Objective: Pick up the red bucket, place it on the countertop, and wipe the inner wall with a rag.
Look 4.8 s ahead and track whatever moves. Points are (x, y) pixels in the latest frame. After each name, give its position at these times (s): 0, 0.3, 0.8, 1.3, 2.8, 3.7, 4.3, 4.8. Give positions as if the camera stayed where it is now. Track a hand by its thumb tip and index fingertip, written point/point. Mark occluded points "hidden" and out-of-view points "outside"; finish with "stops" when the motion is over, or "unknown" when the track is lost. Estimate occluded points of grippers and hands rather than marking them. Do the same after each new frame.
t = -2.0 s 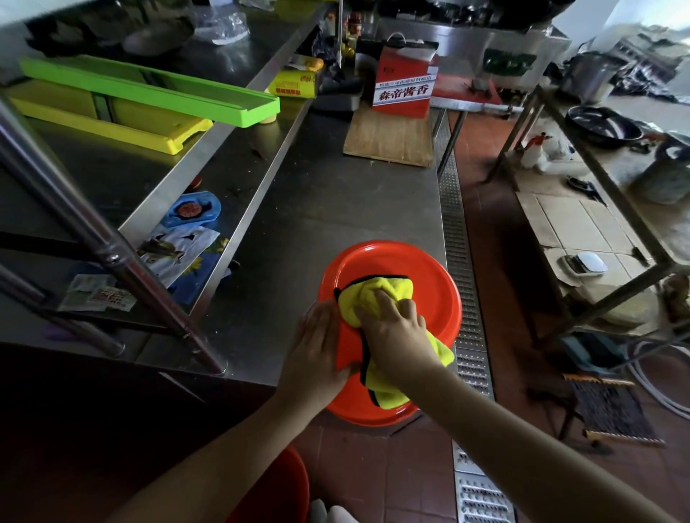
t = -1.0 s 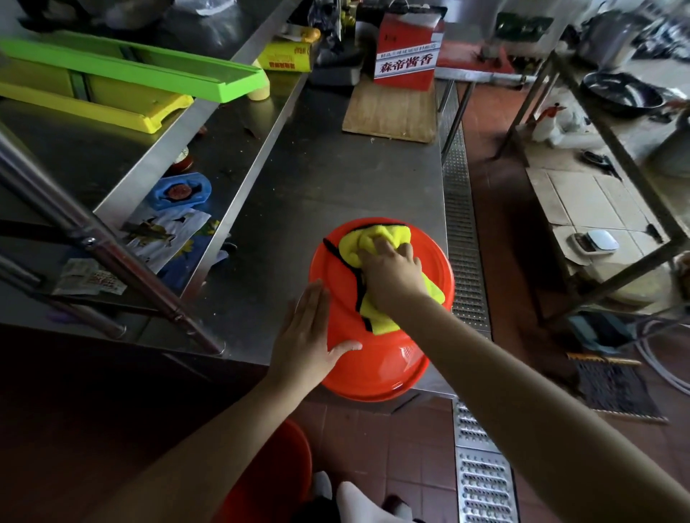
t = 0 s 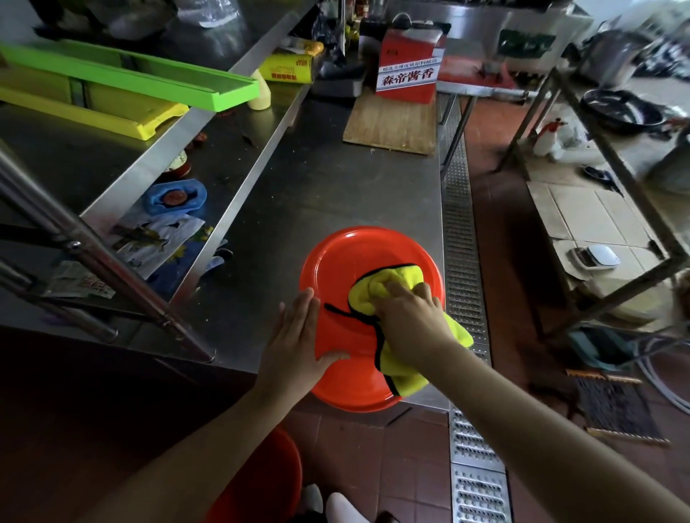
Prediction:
red plastic bucket: (369, 313) (367, 317) (371, 310) (368, 317) (357, 321) (362, 314) (363, 309) (361, 302)
yellow rag with black trim: (403, 321) (395, 265) (376, 324) (386, 257) (326, 278) (414, 327) (332, 332) (258, 294)
left hand: (349, 350)/(310, 298) (350, 350)/(312, 298) (345, 346)/(310, 299) (350, 349)/(312, 297) (336, 345)/(320, 302) (337, 340)/(321, 301) (297, 330)/(296, 298) (236, 346)/(231, 320)
right hand: (387, 311)/(372, 303) (385, 260)/(373, 248) (362, 324)/(347, 308) (376, 251)/(366, 244) (313, 268)/(301, 264) (413, 306)/(392, 289) (321, 329)/(300, 306) (265, 282)/(246, 259)

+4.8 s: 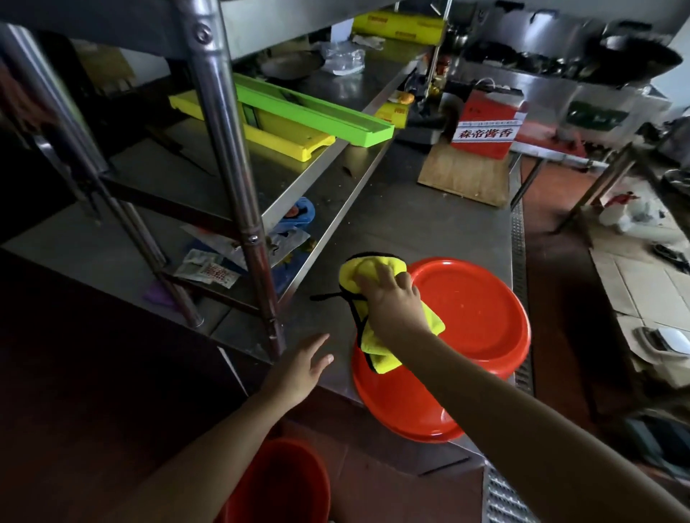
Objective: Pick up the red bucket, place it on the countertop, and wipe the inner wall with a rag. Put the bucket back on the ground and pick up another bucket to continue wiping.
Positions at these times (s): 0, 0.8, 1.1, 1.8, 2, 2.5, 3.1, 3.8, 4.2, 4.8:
red plastic bucket: (447, 343) (447, 343) (447, 343) (445, 350) (444, 351) (485, 344) (455, 407) (426, 477) (410, 507) outside
yellow rag with black trim: (383, 310) (311, 354) (330, 370) stops
left hand: (331, 355)/(327, 330) (290, 374)/(292, 364) (322, 337)/(322, 327) (456, 331)/(424, 270) (455, 333)/(415, 269) (480, 313)/(448, 285) (472, 427)/(434, 360) (462, 458)/(457, 395) outside outside
right hand: (377, 300)/(360, 276) (310, 342)/(312, 330) (347, 311)/(344, 305) (486, 335)/(521, 285) (486, 336)/(528, 291) (580, 317)/(565, 323) (490, 453)/(502, 375) (508, 494)/(502, 479) (533, 492)/(547, 495) outside

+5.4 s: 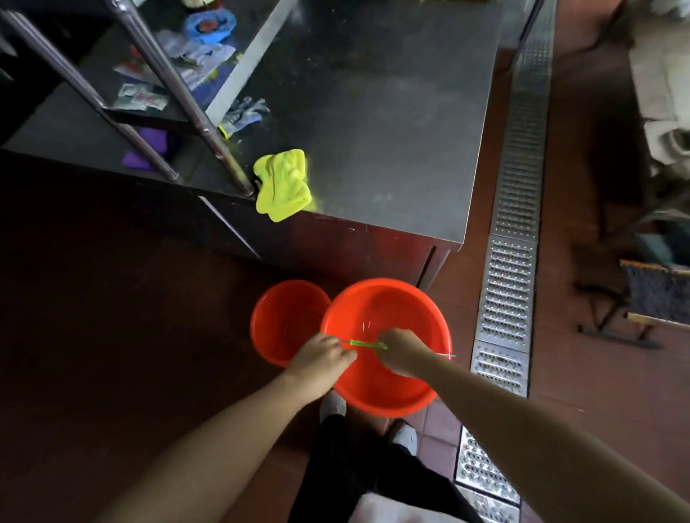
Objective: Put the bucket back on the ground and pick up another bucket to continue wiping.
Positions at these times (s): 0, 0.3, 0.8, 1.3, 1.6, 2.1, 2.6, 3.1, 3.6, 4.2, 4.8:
red plastic bucket: (289, 321) (289, 321) (289, 321) (289, 321) (289, 321) (289, 321) (289, 321) (289, 321) (285, 324) (245, 322) (259, 265)
left hand: (342, 363)/(348, 357) (352, 334)/(364, 318) (362, 340)/(372, 324) (365, 342)/(375, 331) (350, 354)/(362, 343) (293, 339)/(303, 334) (247, 312)/(254, 309) (249, 293)/(252, 300) (241, 289)/(249, 303) (178, 268)/(198, 287) (160, 158)/(191, 202)
right hand: (382, 348)/(382, 352) (391, 331)/(386, 330) (393, 341)/(394, 338) (402, 350)/(397, 342) (390, 372)/(385, 368) (343, 344)/(340, 344) (318, 308)/(313, 317) (337, 321)/(337, 328) (337, 316)/(328, 325) (327, 300)/(307, 318) (385, 202)/(360, 252)

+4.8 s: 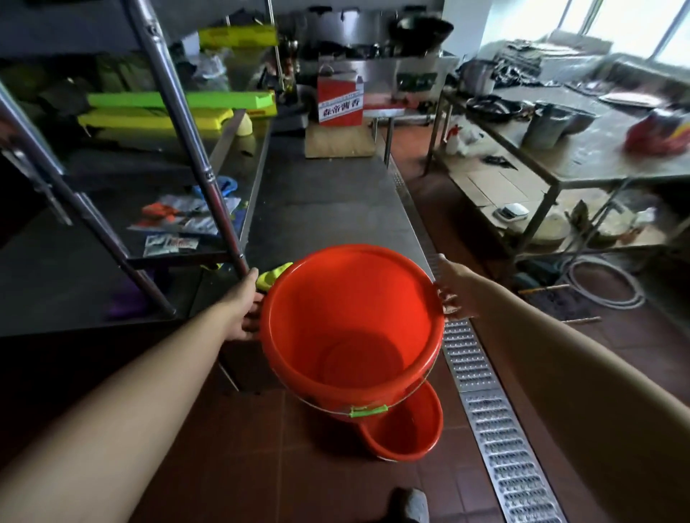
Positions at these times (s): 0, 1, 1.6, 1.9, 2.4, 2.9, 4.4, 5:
red plastic bucket: (353, 329) (387, 227) (386, 220) stops
yellow rag with black trim: (273, 276) (273, 276) (273, 276) (273, 276) (273, 276) (286, 284) (365, 230) (406, 264)
left hand: (257, 268)/(273, 301) (321, 184)/(324, 201) (303, 190)/(307, 199) (276, 222)/(280, 232) (292, 322)/(284, 311) (288, 310)/(291, 302) (356, 191)/(355, 188) (385, 233)/(387, 217)
right hand: (436, 254)/(428, 292) (440, 191)/(439, 202) (393, 171)/(392, 180) (310, 198)/(313, 207) (309, 296)/(314, 301) (319, 304)/(322, 307) (374, 200)/(381, 193) (410, 231)/(402, 220)

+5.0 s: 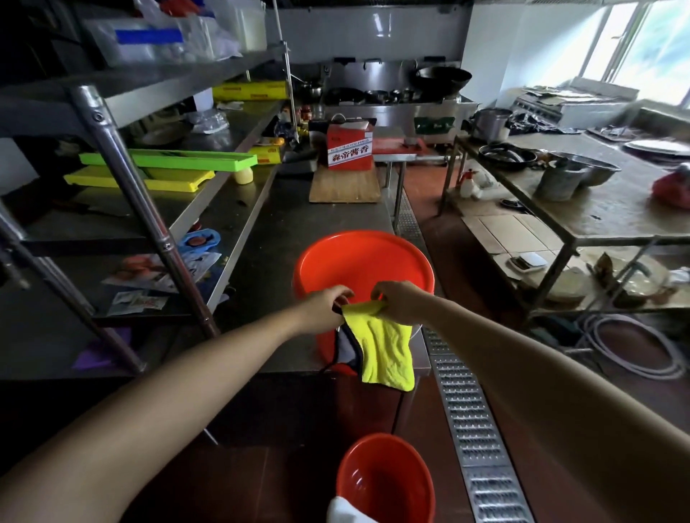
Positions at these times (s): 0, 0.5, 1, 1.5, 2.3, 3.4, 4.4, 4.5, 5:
red plastic bucket: (364, 289) (364, 289) (364, 289) (358, 292) (357, 293) (349, 286) stops
yellow rag with black trim: (377, 345) (388, 326) (391, 334) (400, 327) (394, 328) (389, 321) (394, 310) stops
left hand: (347, 318)/(353, 297) (336, 318)/(336, 308) (333, 326)/(345, 314) (311, 329)/(317, 317) (329, 338)/(334, 320) (309, 319)/(318, 312) (340, 329)/(343, 315) (344, 326)/(345, 317) (330, 330)/(332, 316)
right hand: (378, 312)/(373, 298) (383, 282)/(377, 277) (351, 344)/(356, 311) (378, 346)/(376, 317) (362, 340)/(364, 315) (371, 334)/(363, 306) (362, 324)/(364, 307) stops

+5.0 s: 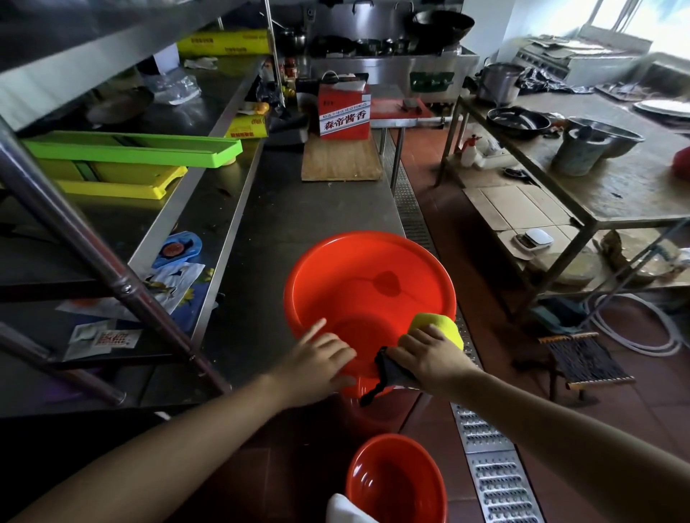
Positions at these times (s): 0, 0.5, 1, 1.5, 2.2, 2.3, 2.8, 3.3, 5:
red plastic bucket: (370, 307) (374, 307) (366, 310) (365, 313) (376, 319) (375, 327) (388, 355) (401, 351) hidden
yellow rag with black trim: (427, 345) (430, 347) (428, 347) (425, 353) (440, 374) (439, 385) (451, 426) (455, 427) hidden
left hand: (351, 378)/(349, 354) (323, 356)/(328, 334) (298, 347)/(311, 331) (330, 370)/(337, 354) (361, 413)/(349, 393) (363, 432)/(348, 411) (383, 479)/(354, 462) (385, 472)/(361, 435) unknown
right hand: (392, 370)/(391, 348) (398, 369)/(396, 338) (410, 368)/(402, 342) (404, 375)/(397, 348) (411, 414)/(400, 377) (415, 435)/(400, 395) (427, 482)/(413, 446) (427, 459)/(407, 427) unknown

